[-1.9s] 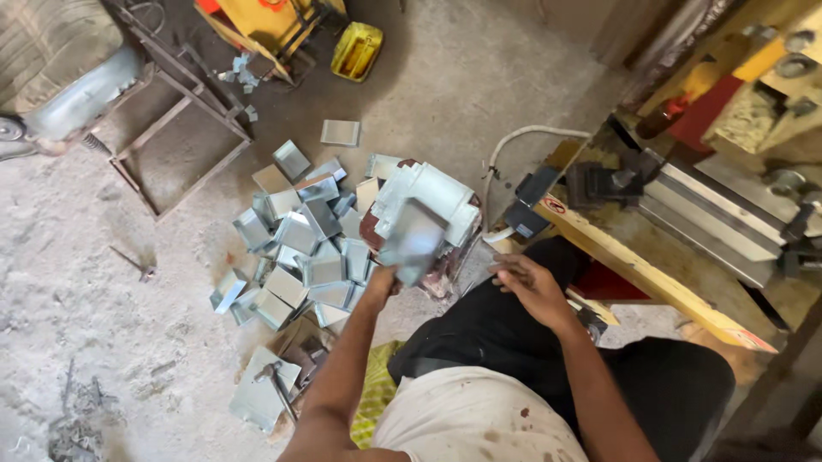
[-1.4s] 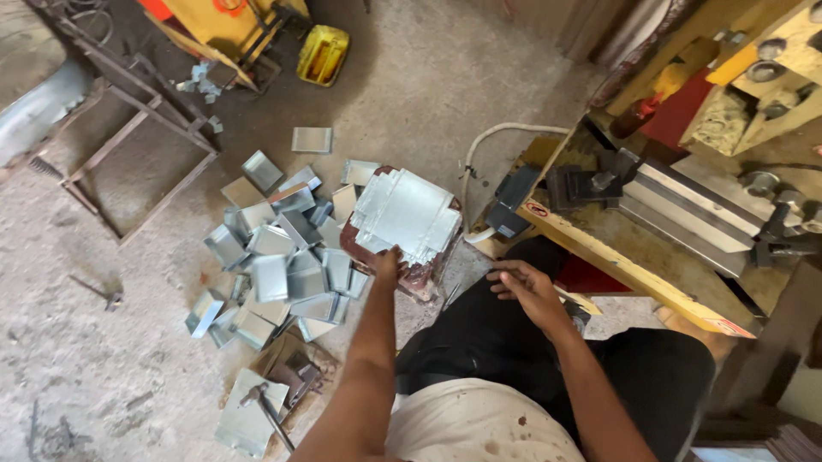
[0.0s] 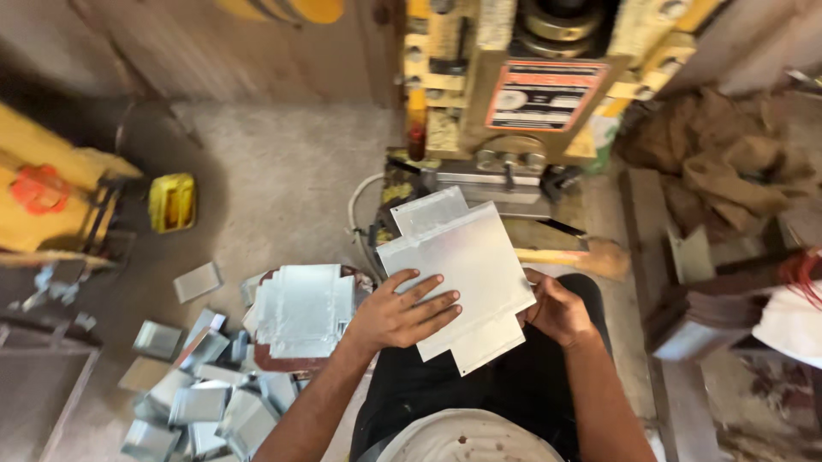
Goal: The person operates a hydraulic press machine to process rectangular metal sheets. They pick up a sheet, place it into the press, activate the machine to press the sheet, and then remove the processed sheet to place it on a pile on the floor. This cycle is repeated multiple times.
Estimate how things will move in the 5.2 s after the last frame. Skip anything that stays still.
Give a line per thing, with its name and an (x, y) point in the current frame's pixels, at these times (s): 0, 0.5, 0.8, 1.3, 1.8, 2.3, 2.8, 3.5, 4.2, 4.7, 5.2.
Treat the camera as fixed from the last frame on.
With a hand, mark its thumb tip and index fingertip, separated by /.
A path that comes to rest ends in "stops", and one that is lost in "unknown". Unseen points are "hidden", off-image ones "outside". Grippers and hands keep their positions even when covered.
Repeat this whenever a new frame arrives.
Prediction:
notched galvanized metal sheet: (457, 280) (505, 279) (497, 267) (506, 227) (507, 227) (534, 217) (500, 226) (506, 219) (512, 210) (514, 210) (498, 212)
left hand: (440, 314)/(457, 307) (456, 270)/(447, 250) (448, 243)/(446, 236) (446, 246)/(451, 241) (424, 228)/(454, 238) (439, 238)/(472, 230) (455, 244)/(460, 238) (443, 239)/(455, 246) (421, 235)/(460, 240) (466, 240)/(470, 240) (442, 241)/(447, 233)
right hand: (549, 276)/(503, 274) (585, 297)/(558, 269) (541, 286)/(539, 260) (552, 245)/(555, 219) (577, 227)/(552, 218) (567, 233)/(569, 221) (573, 263)/(580, 245) (559, 252)/(552, 236) (579, 216)/(552, 215) (524, 257)/(517, 254) (501, 254)/(492, 253)

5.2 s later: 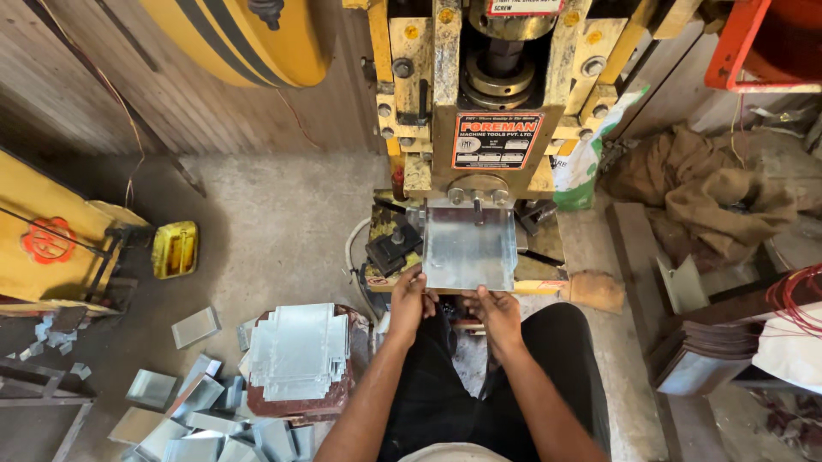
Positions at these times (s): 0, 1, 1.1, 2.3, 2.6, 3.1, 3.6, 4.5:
notched galvanized metal sheet: (469, 246) (481, 271) (483, 291) (472, 236) (469, 240) (487, 266) (367, 367) (206, 444)
notched galvanized metal sheet: (299, 350) (299, 350) (299, 350) (299, 350) (299, 350) (299, 350) (299, 350) (281, 362)
left hand: (422, 276)/(427, 269) (463, 286)/(469, 301) (435, 272)/(453, 284) (437, 267)/(419, 243) (430, 260)/(415, 250) (425, 294)/(428, 282) (333, 398)/(336, 409) (339, 346)/(329, 323)
right hand: (480, 287)/(472, 287) (542, 283)/(512, 279) (551, 277)/(519, 265) (500, 267)/(523, 240) (496, 264)/(525, 238) (533, 267)/(528, 258) (377, 380)/(371, 365) (397, 350)/(392, 348)

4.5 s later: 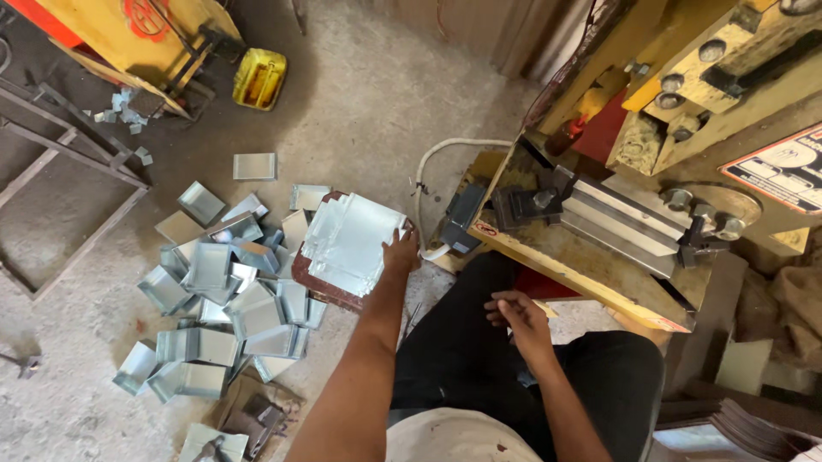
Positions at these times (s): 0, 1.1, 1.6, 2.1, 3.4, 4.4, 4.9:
notched galvanized metal sheet: (355, 243) (413, 240) (562, 275) (617, 265) (636, 250) (622, 263) (633, 252)
left hand: (416, 256)/(415, 230) (400, 247)/(392, 254) (541, 256)/(536, 246) (565, 282)/(562, 283) (576, 249)/(603, 278) (571, 248)/(567, 253) (571, 249)/(579, 258)
right hand: (503, 302)/(494, 296) (531, 302)/(521, 297) (606, 337)/(600, 324) (664, 327)/(654, 307) (710, 286)/(673, 269) (670, 321)/(655, 305) (713, 323)/(687, 299)

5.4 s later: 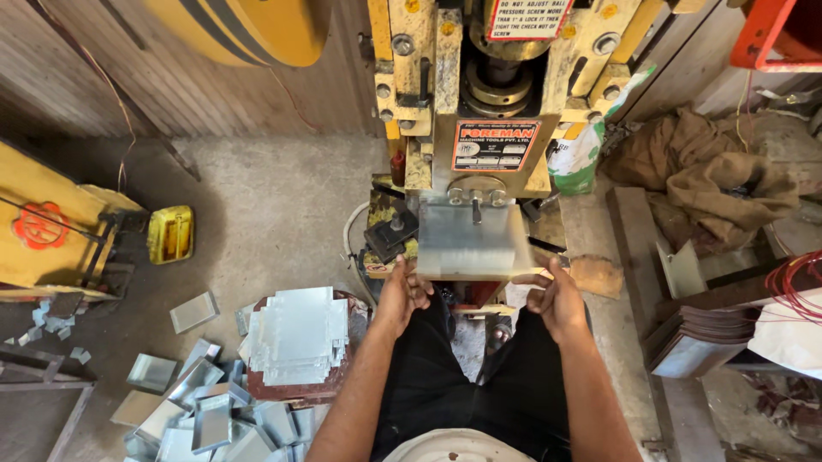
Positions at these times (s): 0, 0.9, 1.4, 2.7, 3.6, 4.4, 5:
notched galvanized metal sheet: (473, 240) (468, 238) (467, 239) (471, 234) (470, 227) (428, 299) (194, 388)
left hand: (397, 257)/(428, 262) (434, 272)/(435, 267) (428, 276)/(434, 280) (434, 280)/(426, 251) (436, 254)/(414, 238) (395, 312)/(393, 320) (279, 381)/(276, 377)
right hand: (553, 260)/(530, 254) (478, 285)/(464, 285) (474, 277)/(462, 286) (489, 274)/(521, 241) (496, 253)/(534, 230) (457, 311)/(469, 284) (381, 346)/(372, 337)

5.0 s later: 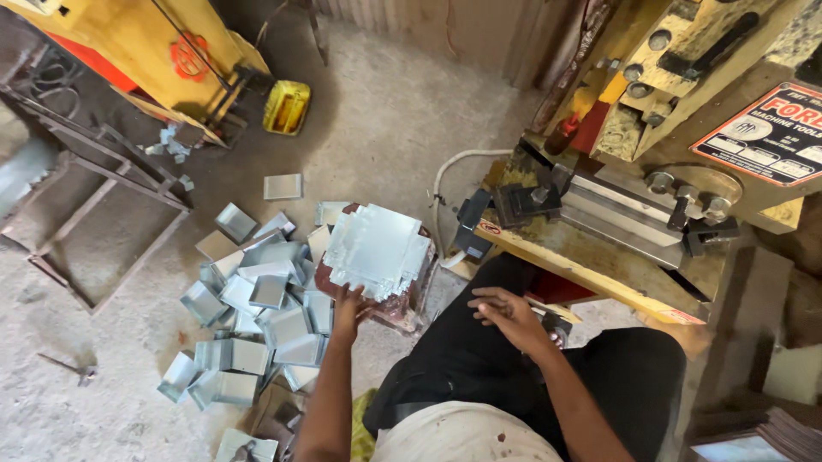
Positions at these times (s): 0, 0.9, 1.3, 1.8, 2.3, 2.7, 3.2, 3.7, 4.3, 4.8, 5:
notched galvanized metal sheet: (376, 250) (365, 247) (364, 250) (358, 258) (361, 241) (477, 244) (612, 328) (584, 284) (623, 261) stops
left hand: (359, 286)/(354, 280) (411, 242)/(400, 206) (395, 271)/(386, 230) (345, 287)/(328, 293) (358, 245)/(344, 237) (443, 243)/(439, 226) (581, 304)/(569, 277) (579, 299)/(568, 277) (569, 238)/(578, 249) (565, 254)/(562, 260) (565, 255)/(563, 260)
right hand: (484, 307)/(475, 293) (520, 294)/(512, 288) (500, 284)/(493, 280) (497, 291)/(490, 286) (515, 301)/(505, 295) (573, 319)/(560, 311) (663, 373)/(653, 357) (597, 384)/(604, 352) (663, 330)/(658, 312) (667, 323)/(658, 309) (668, 324)/(660, 311)

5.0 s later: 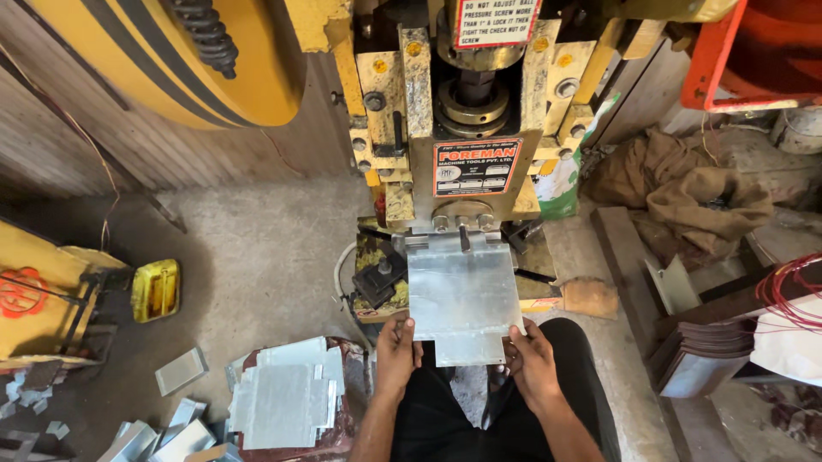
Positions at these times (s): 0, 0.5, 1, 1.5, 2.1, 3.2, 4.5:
notched galvanized metal sheet: (464, 295) (466, 290) (465, 290) (483, 282) (466, 282) (470, 265) (460, 278)
left hand: (412, 319)/(417, 321) (411, 310)/(419, 304) (392, 306)/(418, 301) (403, 313)/(438, 300) (424, 314)/(430, 307) (393, 308)/(432, 303) (426, 309)/(428, 299)
right hand: (514, 329)/(508, 320) (520, 316)/(521, 294) (541, 300)/(519, 289) (525, 286)/(520, 280) (531, 320)/(533, 295) (542, 269)/(517, 274) (466, 318)/(452, 325)

